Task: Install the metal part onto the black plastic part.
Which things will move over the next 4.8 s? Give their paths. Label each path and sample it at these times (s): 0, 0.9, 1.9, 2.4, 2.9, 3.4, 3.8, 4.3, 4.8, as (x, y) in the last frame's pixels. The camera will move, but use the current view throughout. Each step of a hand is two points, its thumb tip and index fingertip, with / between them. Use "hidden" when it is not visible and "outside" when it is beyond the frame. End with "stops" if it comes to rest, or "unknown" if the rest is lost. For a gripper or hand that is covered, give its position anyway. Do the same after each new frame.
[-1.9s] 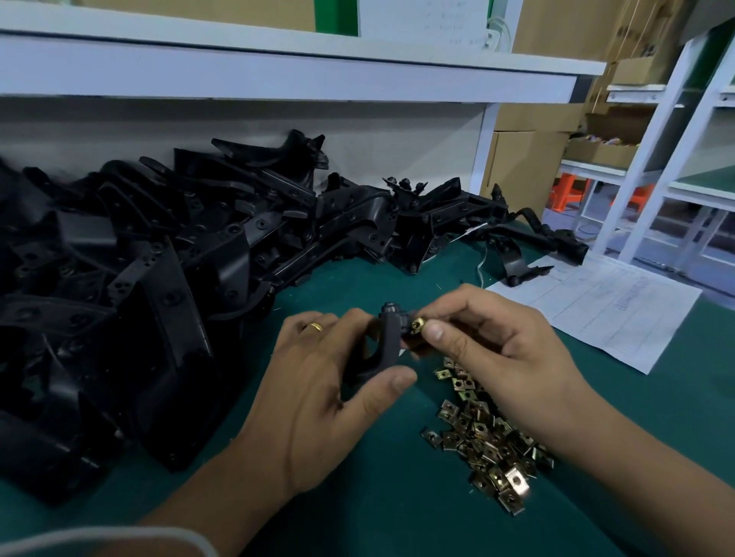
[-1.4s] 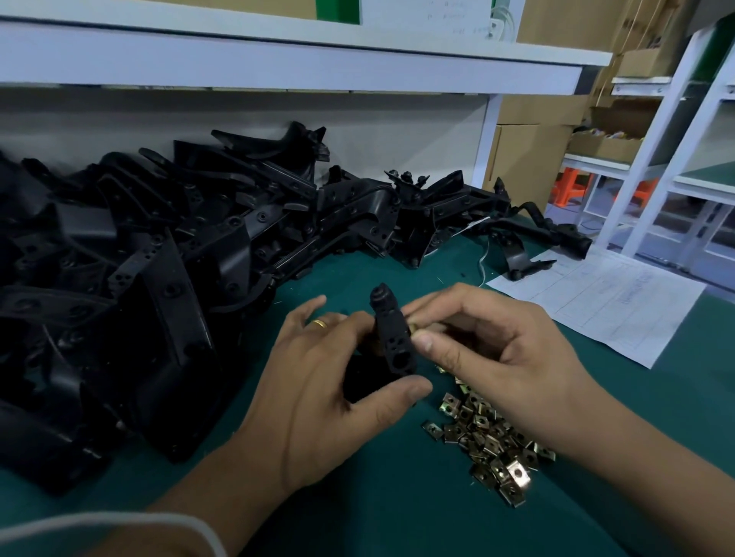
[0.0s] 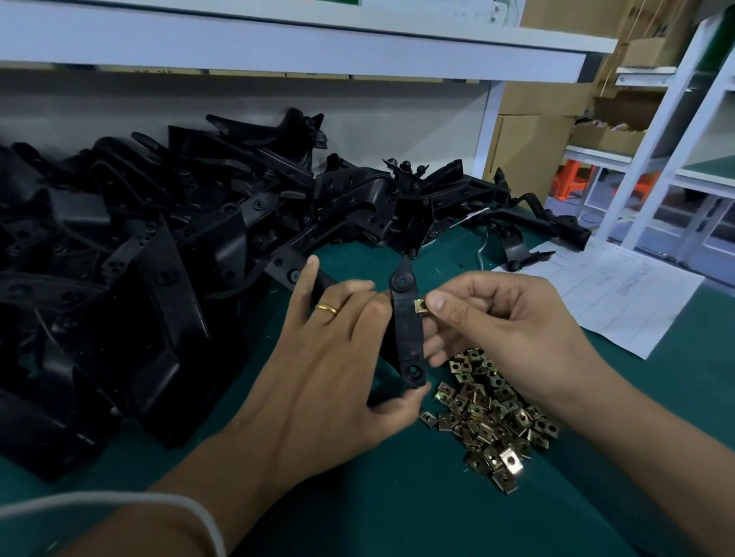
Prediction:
black plastic bracket: (402, 324) (419, 340) (341, 282) (368, 301) (384, 303) (377, 298) (377, 296) (385, 302) (388, 311)
brass clip nut: (421, 306) (422, 318) (332, 258) (366, 277) (382, 277) (375, 273) (375, 271) (385, 278) (390, 286)
brass clip nut: hidden hidden hidden hidden (422, 297) (409, 307) (412, 307) (414, 317) (414, 326)
white string: (481, 253) (470, 276) (460, 279) (458, 275) (472, 286) stops
left hand: (416, 384)/(387, 317) (450, 404)/(416, 323) (385, 306)/(359, 293) (405, 343)/(364, 303) (420, 348)/(376, 300) (423, 334)/(382, 299) (424, 337)/(381, 292) (424, 347)/(386, 299) (428, 360)/(395, 305)
right hand: (435, 301)/(422, 313) (437, 316)/(427, 330) (385, 375)/(394, 357) (407, 350)/(410, 348) (428, 306)/(411, 284) (420, 320)/(410, 296) (421, 320)/(416, 297) (425, 329)/(420, 305) (425, 337)/(420, 312)

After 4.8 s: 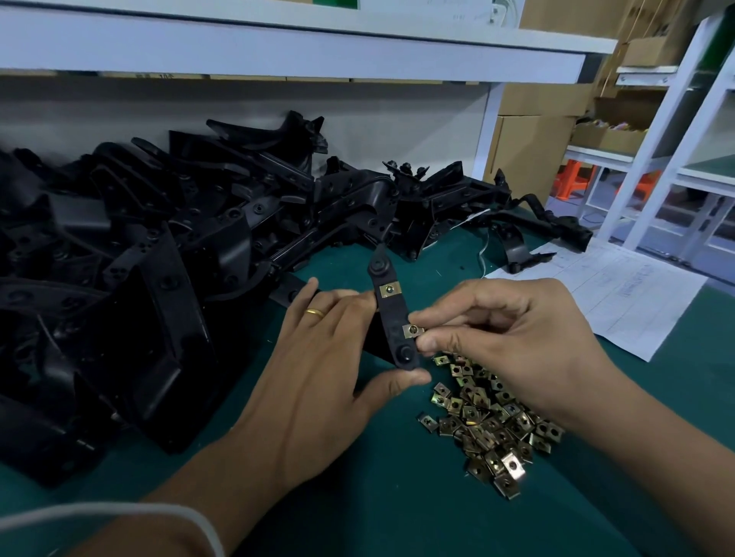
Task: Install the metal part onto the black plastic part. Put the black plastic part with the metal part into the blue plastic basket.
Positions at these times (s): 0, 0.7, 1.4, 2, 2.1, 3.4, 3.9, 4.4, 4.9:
black plastic bracket: (388, 315) (407, 324) (409, 331) (408, 332) (409, 333) (626, 409) hidden hidden hidden
brass clip nut: (389, 289) (409, 296) (414, 304) (412, 306) (413, 308) (712, 371) hidden hidden hidden
brass clip nut: (413, 331) (429, 348) (431, 356) (430, 357) (430, 359) (718, 440) hidden hidden hidden
left hand: (428, 364)/(395, 309) (441, 380)/(408, 300) (443, 393)/(413, 304) (442, 393)/(415, 307) (441, 393)/(411, 312) unknown
right hand: (425, 342)/(420, 316) (437, 347)/(406, 321) (438, 355)/(408, 329) (437, 355)/(411, 331) (434, 356)/(411, 331) (727, 423)/(724, 459) unknown

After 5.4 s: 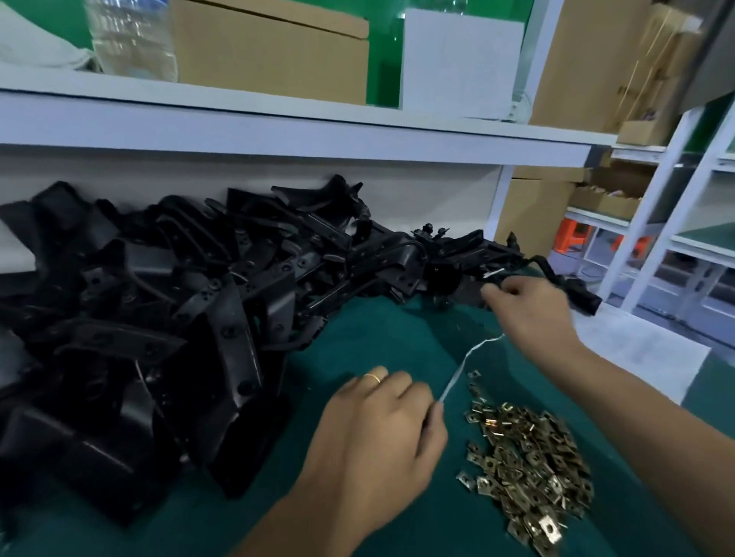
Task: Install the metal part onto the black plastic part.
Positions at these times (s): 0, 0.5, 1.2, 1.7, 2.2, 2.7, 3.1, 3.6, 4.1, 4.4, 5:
black plastic bracket: (482, 289) (459, 372) (423, 394) (435, 398) (442, 388) (444, 386) (447, 390) (442, 384) (445, 387) (447, 392) (439, 388)
brass clip nut: hidden hidden hidden hidden (466, 368) (460, 366) (459, 368) (463, 367) (462, 367) (457, 373) (441, 362)
left hand: (437, 401)/(413, 427) (455, 397)/(423, 324) (460, 422)/(421, 416) (479, 450)/(442, 409) (476, 443)/(442, 368) (476, 439)/(438, 362) (482, 447)/(442, 365) (478, 440)/(441, 361) (473, 440)/(436, 363) (470, 444)/(429, 368) (484, 428)/(444, 380)
right hand: (487, 291)/(511, 315) (475, 365)/(511, 402) (492, 377)/(477, 371) (482, 382)/(488, 381) (479, 368)/(472, 364) (474, 370)/(468, 366) (472, 374)/(467, 368) (476, 373)/(471, 365) (474, 371)/(469, 367) (470, 377)/(473, 374) (497, 375)/(496, 383)

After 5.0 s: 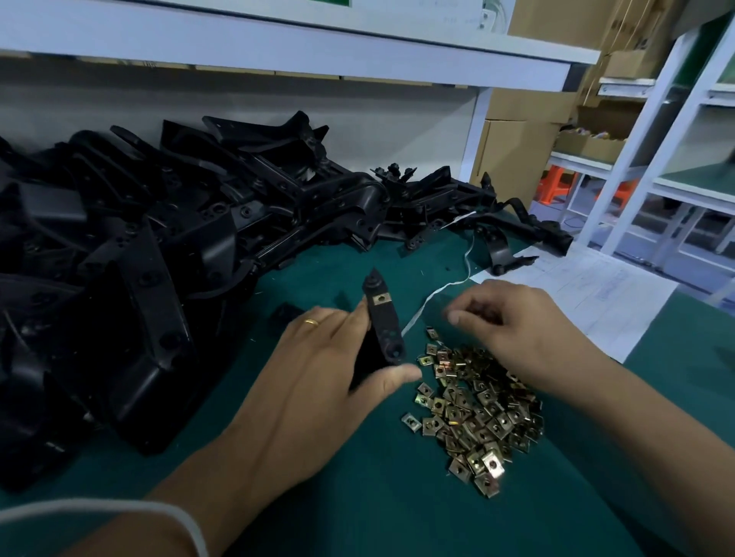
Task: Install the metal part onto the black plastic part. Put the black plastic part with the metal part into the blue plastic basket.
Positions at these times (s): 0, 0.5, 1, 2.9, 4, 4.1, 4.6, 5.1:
black plastic bracket: (379, 327) (376, 332) (376, 329) (399, 324) hidden hidden hidden hidden
black plastic bracket: hidden hidden hidden hidden hidden hidden (205, 241) (337, 310)
brass clip nut: (381, 299) (380, 307) (382, 299) (409, 293) hidden hidden hidden hidden
brass clip nut: hidden (441, 340) (427, 319) (411, 345) hidden hidden hidden hidden
left hand: (421, 364)/(389, 320) (409, 360)/(385, 345) (412, 365)/(387, 331) (400, 360)/(368, 287) unknown
right hand: (451, 314)/(450, 322) (437, 343)/(446, 338) (426, 331)/(426, 317) (394, 306)/(414, 317) unknown

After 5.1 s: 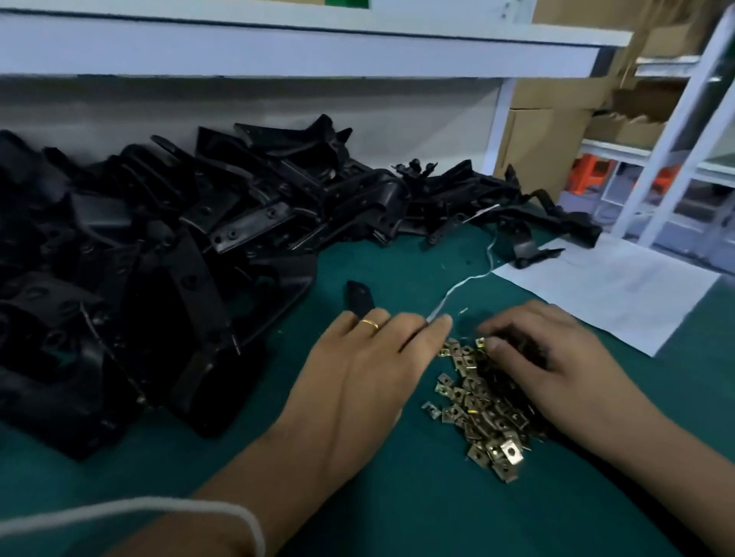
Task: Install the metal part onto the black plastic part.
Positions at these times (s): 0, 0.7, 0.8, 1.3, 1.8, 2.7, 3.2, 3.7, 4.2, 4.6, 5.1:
black plastic bracket: (361, 303) (404, 339) (403, 336) (405, 357) (408, 364) (424, 330) (420, 325) (432, 334) (420, 315) (406, 338) (399, 313)
brass clip nut: hidden hidden hidden (462, 338) (490, 291) (456, 313) (450, 313) (445, 316) (433, 293) (416, 316) (412, 293)
brass clip nut: hidden hidden hidden hidden hidden hidden hidden hidden hidden (454, 373) (451, 344)
left hand: (380, 358)/(431, 315) (409, 362)/(396, 307) (407, 352)/(400, 311) (436, 393)/(428, 347) (426, 432)/(431, 334) (438, 385)/(414, 285) (432, 380)/(408, 284) (442, 387)/(415, 289) (448, 375)/(405, 281) (444, 390)/(411, 302) (421, 378)/(403, 281)
right hand: (489, 343)/(479, 339) (459, 362)/(462, 359) (453, 363)/(448, 358) (465, 339)/(471, 330) (495, 300)/(481, 274) (467, 305)/(454, 319) (460, 307)/(449, 328) (459, 306)/(468, 344) (458, 316)/(467, 333) (458, 377)/(453, 372) (455, 345)/(458, 346)

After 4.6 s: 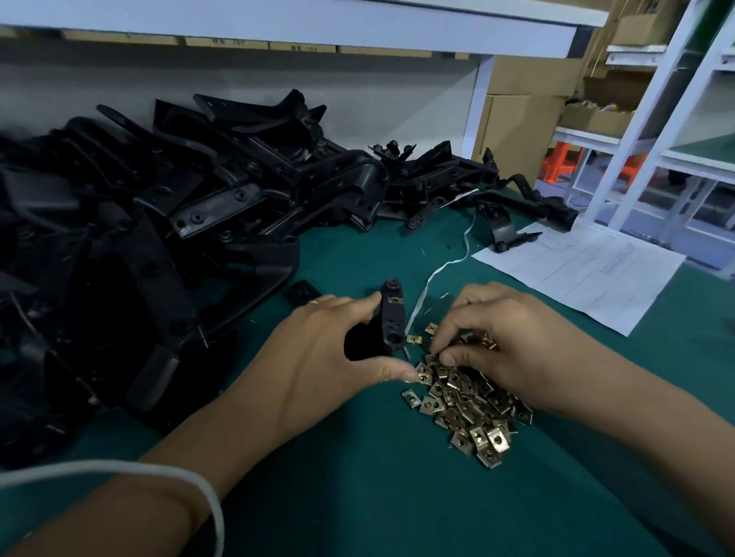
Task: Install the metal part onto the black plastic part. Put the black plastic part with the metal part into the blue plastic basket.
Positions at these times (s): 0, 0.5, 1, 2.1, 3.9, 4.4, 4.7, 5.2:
black plastic bracket: (385, 324) (377, 298) (389, 295) (402, 309) hidden hidden hidden hidden
black plastic bracket: (271, 262) (271, 262) (271, 262) (271, 262) (271, 262) (267, 265) (360, 314) (375, 329)
brass clip nut: (395, 300) (390, 276) (402, 276) (418, 286) hidden hidden hidden hidden
brass clip nut: (434, 358) (431, 328) (414, 331) (408, 334) hidden hidden hidden hidden
left hand: (425, 376)/(389, 287) (401, 365)/(381, 264) (407, 360)/(380, 260) (415, 364)/(391, 265) (310, 327)/(290, 317) (312, 317)/(271, 301) (385, 337)/(326, 294) (410, 358)/(356, 311)
right hand: (438, 362)/(433, 357) (435, 329)/(438, 330) (424, 330)/(426, 334) (425, 335)/(427, 335) outside (431, 328)/(424, 325) (459, 309)/(447, 310) (431, 349)/(438, 342)

